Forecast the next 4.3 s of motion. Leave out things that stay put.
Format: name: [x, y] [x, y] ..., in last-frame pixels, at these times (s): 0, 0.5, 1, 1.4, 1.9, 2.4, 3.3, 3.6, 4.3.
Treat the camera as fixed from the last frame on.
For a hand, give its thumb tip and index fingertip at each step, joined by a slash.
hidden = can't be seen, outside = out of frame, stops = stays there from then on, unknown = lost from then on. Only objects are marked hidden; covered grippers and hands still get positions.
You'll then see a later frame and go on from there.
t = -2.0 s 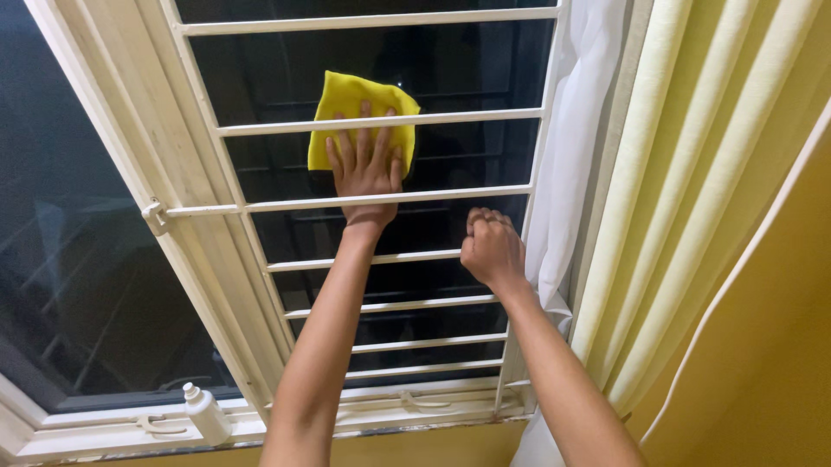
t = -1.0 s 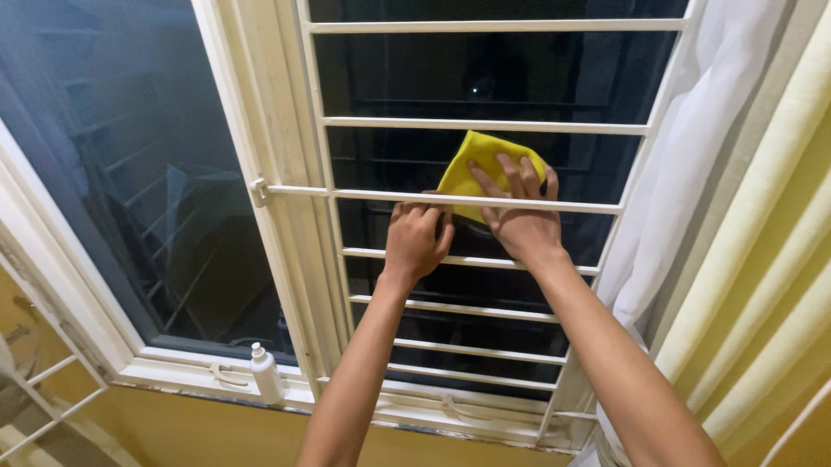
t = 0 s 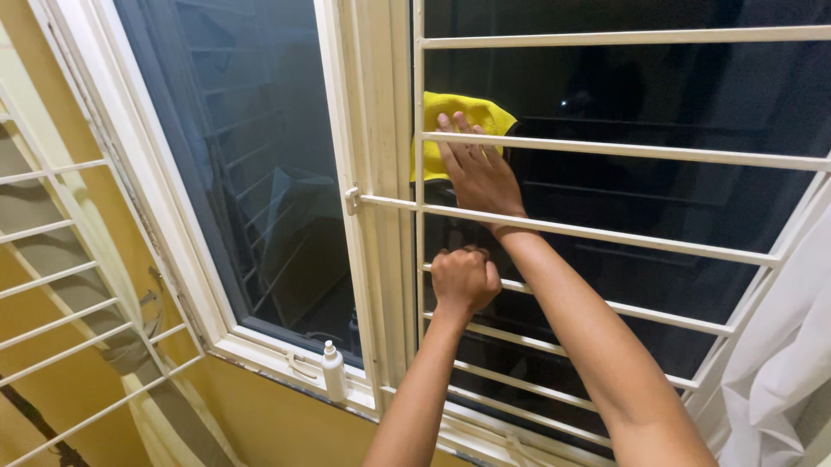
yellow cleaning cloth: [458, 135] [464, 206] [463, 134] [507, 173] [538, 174] [557, 188] [552, 132] [558, 125] [682, 119]
left hand: [486, 263]/[484, 265] [485, 264]/[485, 267] [482, 262]/[484, 263] [484, 263]/[485, 257] [510, 282]/[511, 252] [550, 248]/[550, 191] [588, 190]/[600, 134] [605, 169]/[592, 116] [707, 187]/[740, 131]
right hand: [452, 162]/[438, 128] [473, 245]/[442, 231] [448, 180]/[434, 145] [483, 209]/[468, 177] [514, 216]/[500, 173] [558, 250]/[554, 188] [584, 271]/[623, 223] [599, 263]/[624, 245] [637, 267]/[647, 283]

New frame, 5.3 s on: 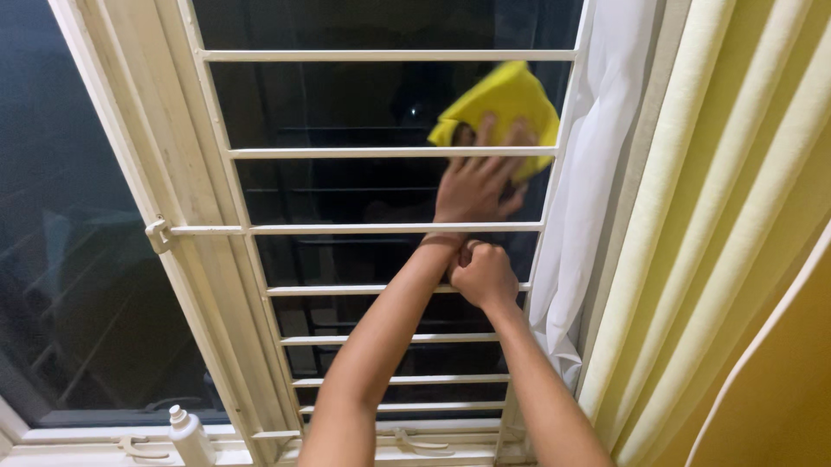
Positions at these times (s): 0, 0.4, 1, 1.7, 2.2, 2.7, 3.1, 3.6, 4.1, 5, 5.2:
yellow cleaning cloth: [503, 119] [421, 150] [371, 184] [425, 208] [341, 208] [331, 216] [354, 210] [314, 213] [311, 163] [298, 121] [303, 130]
left hand: [519, 179]/[523, 130] [459, 199]/[447, 155] [406, 229]/[400, 185] [434, 250]/[449, 214] [397, 237]/[371, 192] [383, 234]/[344, 197] [395, 240]/[367, 192] [359, 229]/[321, 187] [338, 182]/[322, 141] [345, 153]/[318, 101] [345, 163]/[315, 116]
right hand: [456, 256]/[461, 264] [451, 257]/[461, 267] [445, 266]/[457, 279] [445, 271]/[455, 275] [447, 275]/[456, 286] [442, 280]/[448, 274] [443, 276]/[451, 272] [395, 268]/[410, 278] [390, 276]/[410, 288] [388, 269]/[414, 283] [387, 268]/[413, 280]

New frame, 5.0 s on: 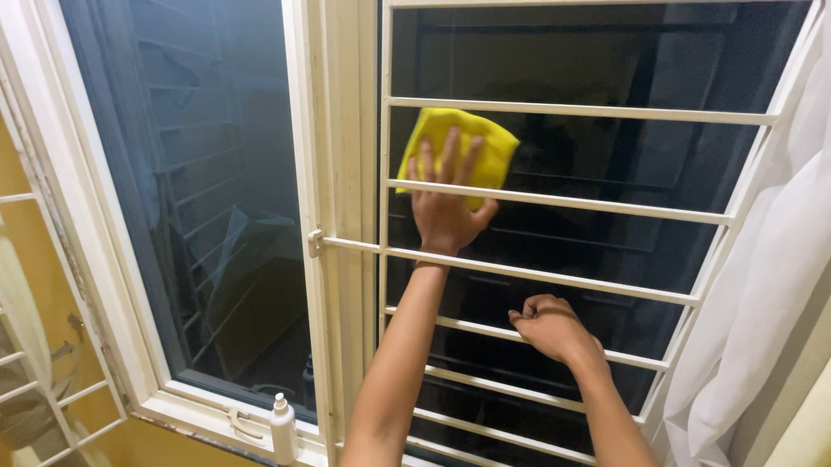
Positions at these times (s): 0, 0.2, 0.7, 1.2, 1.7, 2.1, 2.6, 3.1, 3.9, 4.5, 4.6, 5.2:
yellow cleaning cloth: [457, 156] [459, 164] [431, 150] [471, 207] [515, 273] [526, 271] [579, 305] [533, 321] [441, 300] [413, 280] [414, 268] [410, 313]
left hand: [491, 190]/[481, 139] [489, 200]/[476, 153] [472, 174]/[448, 128] [501, 240]/[489, 192] [516, 307]/[533, 270] [535, 312]/[544, 264] [585, 354]/[590, 310] [541, 366]/[538, 323] [474, 319]/[436, 276] [447, 283]/[411, 251] [448, 276]/[420, 241] [448, 318]/[393, 292]
right hand: [510, 313]/[535, 334] [508, 311]/[535, 331] [507, 313]/[532, 332] [522, 307]/[535, 312] [540, 323]/[554, 293] [545, 390]/[550, 375] [539, 373]/[585, 322] [551, 377]/[546, 334] [528, 379]/[541, 346] [479, 372]/[493, 352] [476, 375]/[494, 352] [473, 376]/[496, 369]

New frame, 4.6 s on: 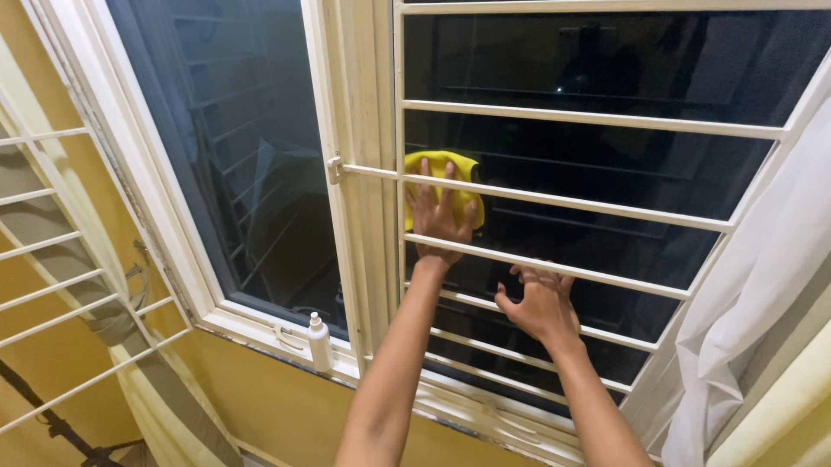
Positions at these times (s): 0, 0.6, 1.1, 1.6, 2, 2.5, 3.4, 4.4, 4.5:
yellow cleaning cloth: [441, 191] [437, 235] [439, 236] [440, 224] [444, 225] [495, 205] [624, 211] [614, 265] [588, 267]
left hand: [475, 199]/[448, 164] [473, 240]/[422, 214] [476, 243]/[431, 210] [463, 232]/[426, 204] [472, 232]/[443, 203] [526, 224]/[512, 188] [643, 244]/[663, 211] [610, 294]/[650, 276] [575, 289]/[617, 281]
right hand: [497, 291]/[516, 273] [495, 292]/[516, 288] [498, 289]/[517, 303] [499, 293]/[518, 310] [505, 289]/[517, 304] [559, 295]/[564, 305] [582, 302]/[589, 313] [591, 309]/[593, 320] [591, 308]/[596, 321]

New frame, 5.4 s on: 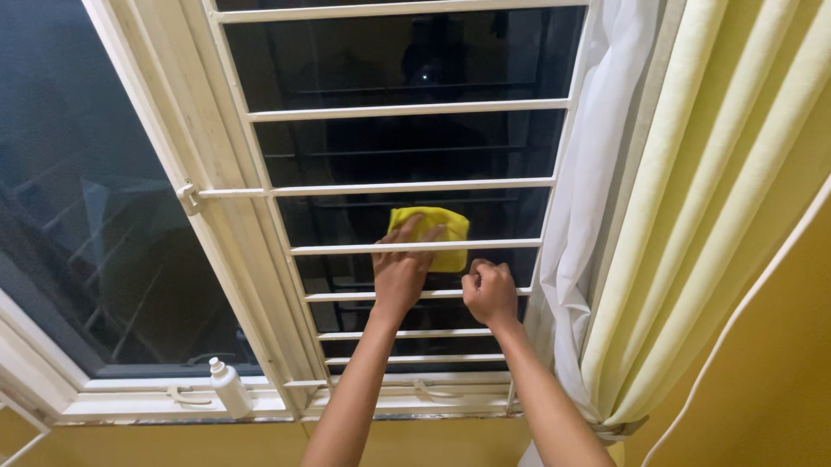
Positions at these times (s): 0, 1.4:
yellow cleaning cloth: [428, 239] [398, 258]
left hand: [434, 258]/[438, 226] [350, 265]/[338, 241]
right hand: [470, 274]/[475, 284] [425, 275]/[392, 272]

